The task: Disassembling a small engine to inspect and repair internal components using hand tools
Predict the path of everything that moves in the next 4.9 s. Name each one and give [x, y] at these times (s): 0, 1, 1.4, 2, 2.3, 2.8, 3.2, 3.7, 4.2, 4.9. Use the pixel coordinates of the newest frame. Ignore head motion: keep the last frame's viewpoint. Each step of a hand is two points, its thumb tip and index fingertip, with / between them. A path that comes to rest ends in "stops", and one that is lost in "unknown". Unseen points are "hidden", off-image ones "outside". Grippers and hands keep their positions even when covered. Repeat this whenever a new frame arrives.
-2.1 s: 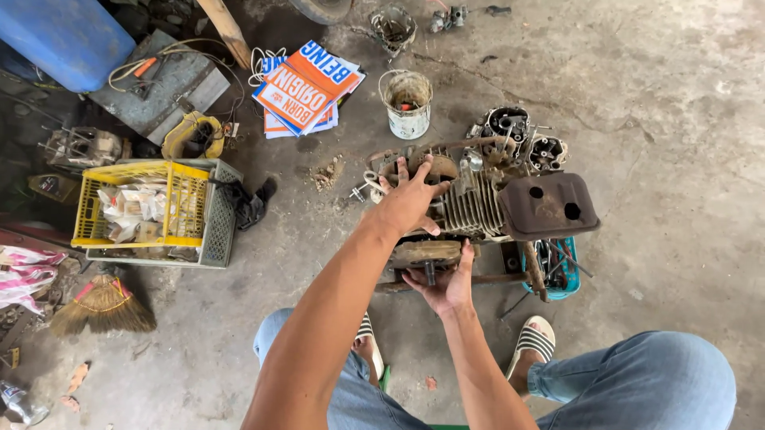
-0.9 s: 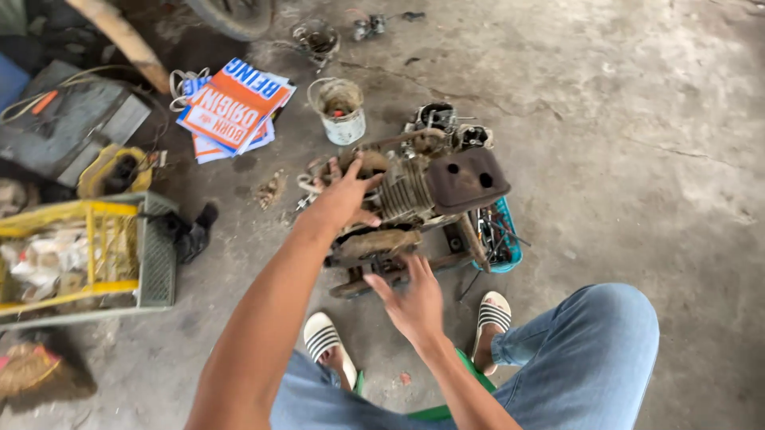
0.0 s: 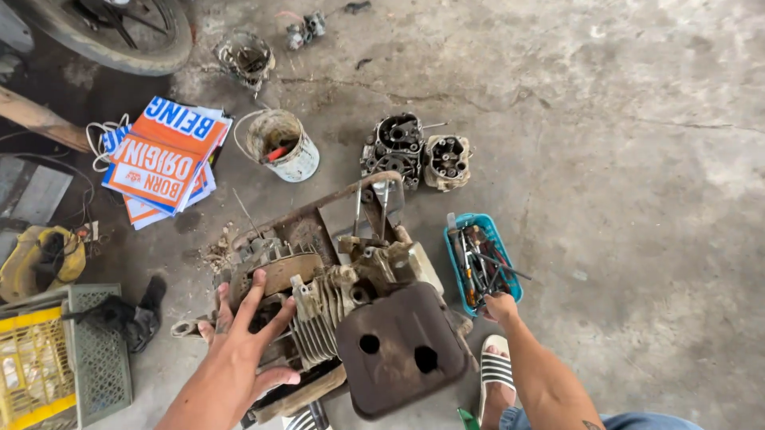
crankcase cover with yellow cam gear: [301, 394] [301, 394] [301, 394] [274, 404] [262, 421] [261, 426] outside [260, 427] [260, 427] [281, 413]
T-handle socket wrench: [491, 284] [600, 226] [485, 350] [357, 368] [385, 370] [356, 349] [362, 345] [346, 333] [338, 332] [344, 357]
left hand: [293, 379]/[293, 308] [297, 363]/[279, 288] outside [282, 402]/[235, 419] [264, 419]/[225, 422] [253, 427]/[226, 425] outside/[223, 427] [249, 429]/[228, 424] [245, 428]/[228, 422] [253, 422]/[247, 412]
right hand: [487, 295]/[483, 298] [603, 215]/[608, 206] outside/[423, 381] [262, 399]/[266, 360] [304, 405]/[300, 374] [259, 381]/[268, 350] [270, 384]/[283, 355] [253, 370]/[276, 341] [236, 367]/[275, 346] [232, 393]/[253, 356]

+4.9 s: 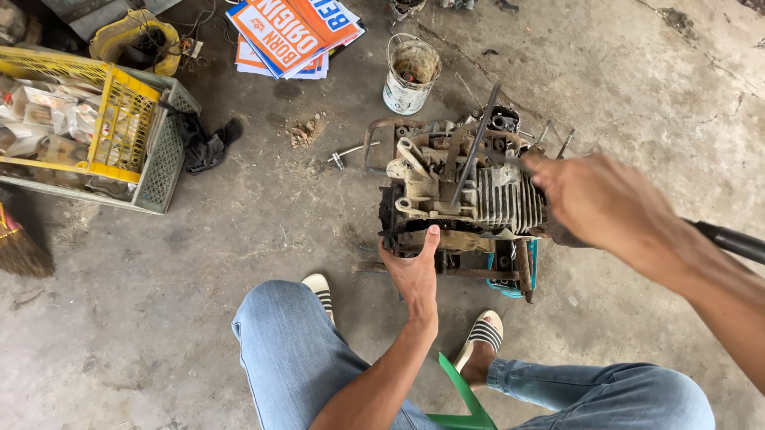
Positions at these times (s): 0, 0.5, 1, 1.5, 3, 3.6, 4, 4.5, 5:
crankcase cover with yellow cam gear: [440, 241] [439, 240] [439, 240] [437, 241] [426, 248] stops
T-handle socket wrench: [604, 193] [612, 182] [602, 224] [603, 227] [497, 326] [494, 324] stops
left hand: [437, 231]/[397, 233] [437, 230]/[397, 233] [437, 231]/[395, 234] [436, 231]/[392, 234] [436, 229]/[361, 231] stops
right hand: [550, 174]/[538, 169] [563, 165]/[574, 199] [552, 203]/[541, 206] [549, 206]/[532, 183] [505, 311]/[501, 303] [502, 307]/[497, 297] stops

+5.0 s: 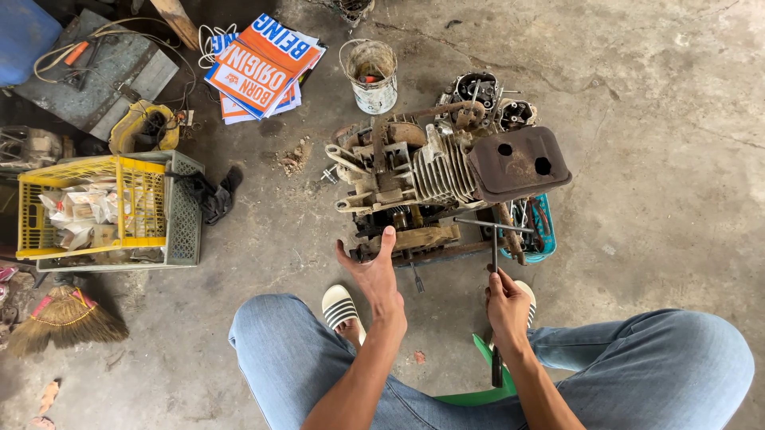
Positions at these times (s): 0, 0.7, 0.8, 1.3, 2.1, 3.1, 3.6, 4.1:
crankcase cover with yellow cam gear: [408, 239] [411, 244] [414, 244] [404, 240] [411, 259] [412, 303] [379, 259] [364, 215]
T-handle socket wrench: [495, 294] [491, 299] [491, 300] [496, 299] [492, 296] [574, 212] [557, 237] [560, 235]
left hand: [392, 224]/[339, 241] [396, 239]/[360, 250] [395, 237]/[363, 248] [370, 232]/[354, 253] [383, 249]/[357, 260] [384, 302]/[354, 283] [361, 318]/[303, 237] [343, 279]/[283, 196]
right hand: [497, 276]/[493, 267] [488, 283]/[482, 274] [488, 283]/[482, 274] [498, 280]/[493, 270] [493, 279]/[488, 269] [581, 198]/[570, 193] [559, 214]/[550, 214] [559, 215]/[555, 216]

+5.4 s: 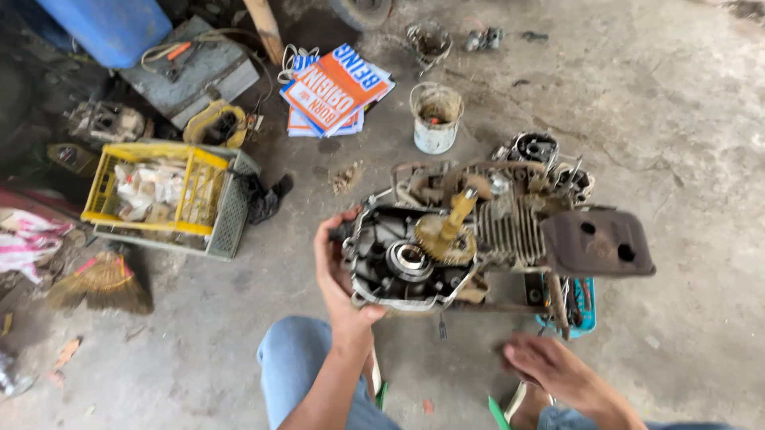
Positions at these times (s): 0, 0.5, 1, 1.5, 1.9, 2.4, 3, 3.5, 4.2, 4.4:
crankcase cover with yellow cam gear: [411, 256] [417, 281] [438, 262] [440, 269] [443, 275] [438, 275] [444, 271] [455, 265] [450, 276] [446, 277]
left hand: [387, 315]/[344, 217] [396, 360]/[349, 239] [349, 279]/[362, 255] [383, 273]/[379, 266] [371, 282]/[382, 258] [415, 373]/[359, 238] [404, 367]/[374, 232] [356, 260]/[370, 232] [381, 252]/[376, 252] [374, 253]/[379, 258]
right hand: [519, 350]/[498, 348] [477, 297]/[481, 311] [491, 292]/[493, 299] [486, 287]/[493, 296] [498, 288]/[501, 301] [500, 293]/[501, 306] [507, 302]/[511, 314] [517, 300]/[519, 313] [513, 300]/[511, 304] [505, 306]/[499, 302]

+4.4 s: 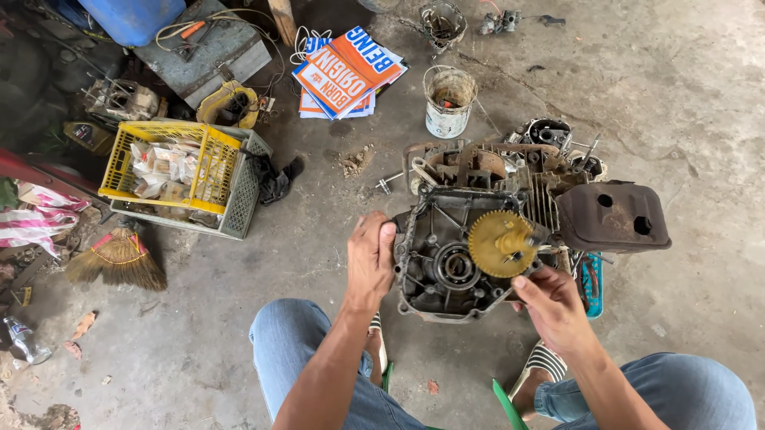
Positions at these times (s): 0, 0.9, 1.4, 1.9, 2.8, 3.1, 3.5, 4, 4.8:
crankcase cover with yellow cam gear: [461, 253] [457, 255] [464, 255] [463, 254] [463, 253] [462, 258] [458, 258] [414, 282] [414, 319]
left hand: [392, 225]/[396, 232] [386, 219]/[382, 248] [402, 234]/[391, 226] [397, 222]/[392, 241] [399, 228]/[401, 238] [403, 236]/[394, 237] [373, 254]/[375, 229] [363, 332]/[366, 296] [362, 358]/[358, 337]
right hand: [519, 283]/[513, 280] [509, 278]/[520, 293] [516, 274]/[529, 292] [514, 273]/[530, 292] [516, 273]/[531, 292] [512, 273]/[527, 293] [511, 273]/[524, 291] [460, 309]/[461, 312] [546, 337]/[556, 326]

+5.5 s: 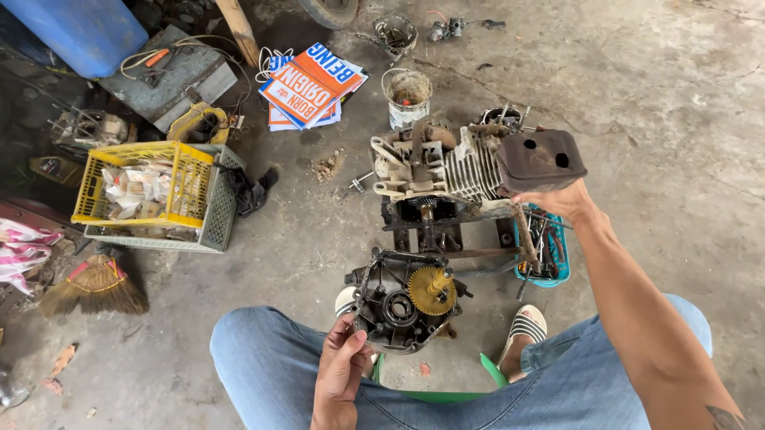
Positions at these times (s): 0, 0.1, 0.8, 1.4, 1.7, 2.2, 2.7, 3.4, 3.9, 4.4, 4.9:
crankcase cover with yellow cam gear: [404, 301] [404, 300] [407, 306] [410, 312] stops
left hand: [361, 336]/[353, 318] [363, 336]/[354, 317] [366, 344]/[356, 324] [370, 350]/[359, 331] [372, 350]/[362, 330] stops
right hand: [512, 203]/[524, 171] [513, 202]/[514, 167] [565, 122]/[533, 119] [508, 139]/[523, 107] [505, 135]/[516, 104] [504, 127]/[510, 107] [504, 119]/[510, 108] [503, 120]/[507, 113] [500, 118]/[508, 116] [501, 117]/[509, 118] [500, 122]/[504, 111]

